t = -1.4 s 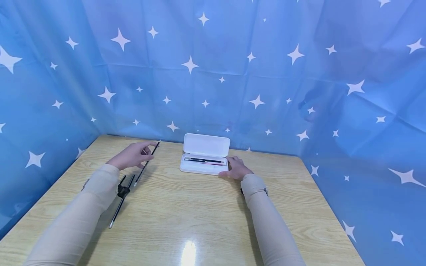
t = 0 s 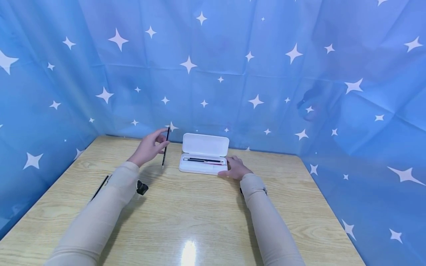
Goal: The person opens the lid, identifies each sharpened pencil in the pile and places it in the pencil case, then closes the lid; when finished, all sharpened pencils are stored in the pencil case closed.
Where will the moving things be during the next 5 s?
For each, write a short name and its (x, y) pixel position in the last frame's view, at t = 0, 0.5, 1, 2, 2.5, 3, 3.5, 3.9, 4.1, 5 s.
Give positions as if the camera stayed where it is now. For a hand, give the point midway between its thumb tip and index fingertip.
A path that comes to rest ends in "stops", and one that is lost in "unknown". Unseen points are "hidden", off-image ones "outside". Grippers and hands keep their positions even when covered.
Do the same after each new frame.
black pencil: (166, 146) (172, 141) (179, 139) (186, 143) (189, 145) (202, 159) (202, 159) (202, 159) (202, 159) hidden
left hand: (174, 135) (179, 131) (185, 131) (193, 136) (197, 139) (194, 138) (193, 138) (191, 139) stops

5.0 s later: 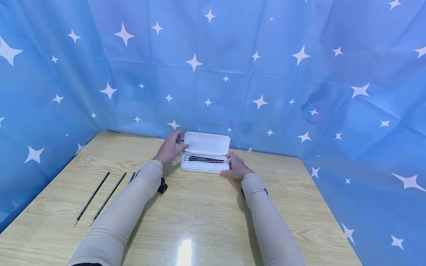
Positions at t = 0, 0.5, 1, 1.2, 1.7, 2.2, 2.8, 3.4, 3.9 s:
left hand: (191, 139) (192, 138) (193, 140) (193, 140) (192, 143) (192, 147) (192, 152) (192, 152) (192, 156)
right hand: (229, 165) (231, 161) (232, 158) (232, 158) (234, 152) (236, 153) (232, 157) (230, 158) (227, 161)

